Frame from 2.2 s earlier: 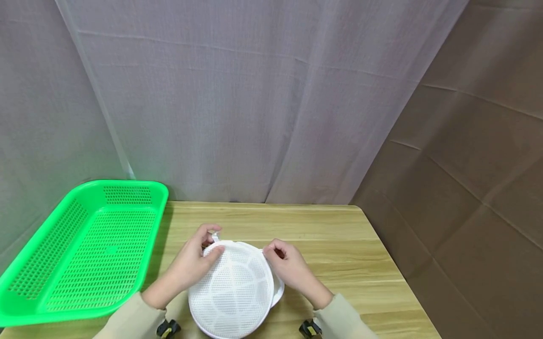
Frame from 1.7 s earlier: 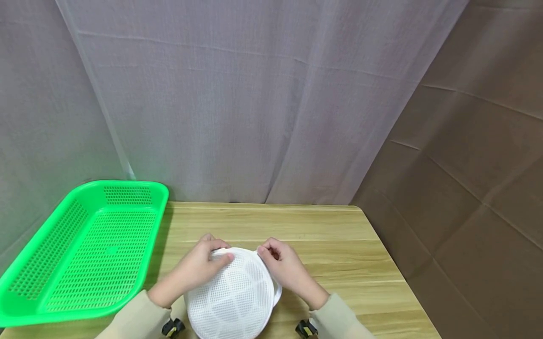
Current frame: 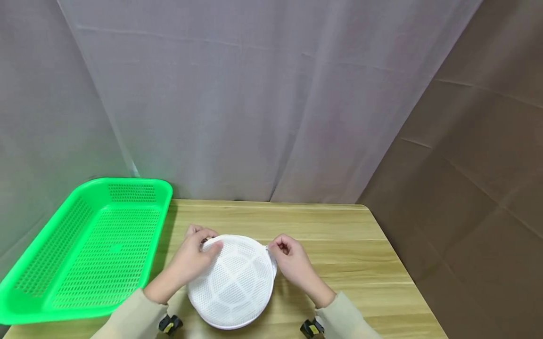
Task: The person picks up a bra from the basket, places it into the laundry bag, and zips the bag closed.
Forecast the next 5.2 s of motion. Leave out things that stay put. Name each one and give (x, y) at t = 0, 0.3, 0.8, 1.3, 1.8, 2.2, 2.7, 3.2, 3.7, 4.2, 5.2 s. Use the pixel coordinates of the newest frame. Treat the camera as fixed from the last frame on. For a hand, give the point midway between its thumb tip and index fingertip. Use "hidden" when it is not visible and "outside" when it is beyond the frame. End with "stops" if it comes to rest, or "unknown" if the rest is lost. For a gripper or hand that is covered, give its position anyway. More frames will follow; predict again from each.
round white mesh laundry bag: (231, 282) (231, 291) (231, 294) (229, 291) (226, 284) (229, 282) (233, 293) (229, 293) (225, 289) (221, 284) (228, 291)
left hand: (231, 241) (243, 249) (246, 251) (239, 246) (229, 241) (236, 238) (253, 246) (248, 244) (241, 240) (233, 236) (259, 245)

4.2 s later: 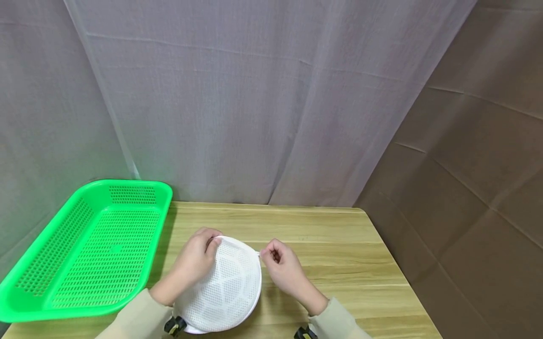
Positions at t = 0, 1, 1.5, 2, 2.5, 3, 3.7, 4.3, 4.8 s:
left hand: (231, 238) (256, 247) (252, 247) (248, 245) (240, 239) (238, 237) (252, 247) (249, 246) (244, 243)

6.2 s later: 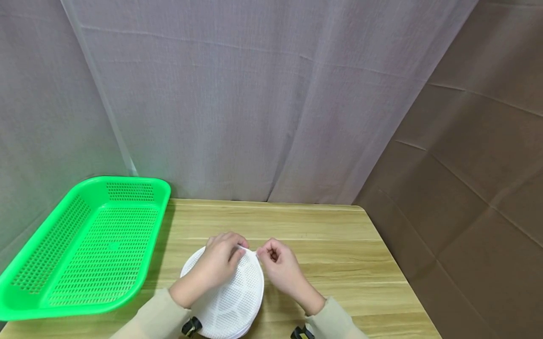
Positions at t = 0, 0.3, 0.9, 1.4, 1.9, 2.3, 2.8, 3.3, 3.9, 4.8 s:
left hand: (255, 248) (253, 247) (248, 244) (239, 237) (245, 238) (258, 247) (255, 248) (254, 246) (247, 242) (255, 242)

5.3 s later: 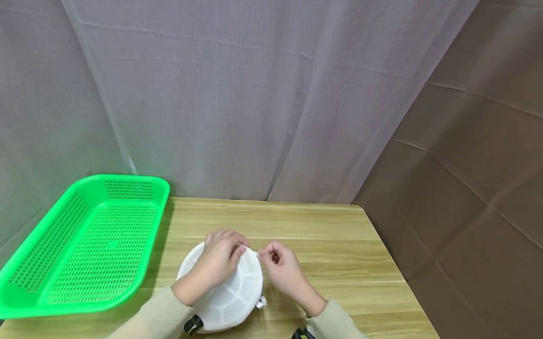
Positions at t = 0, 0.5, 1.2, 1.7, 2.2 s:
left hand: (256, 246) (252, 244) (238, 234) (256, 247) (251, 245)

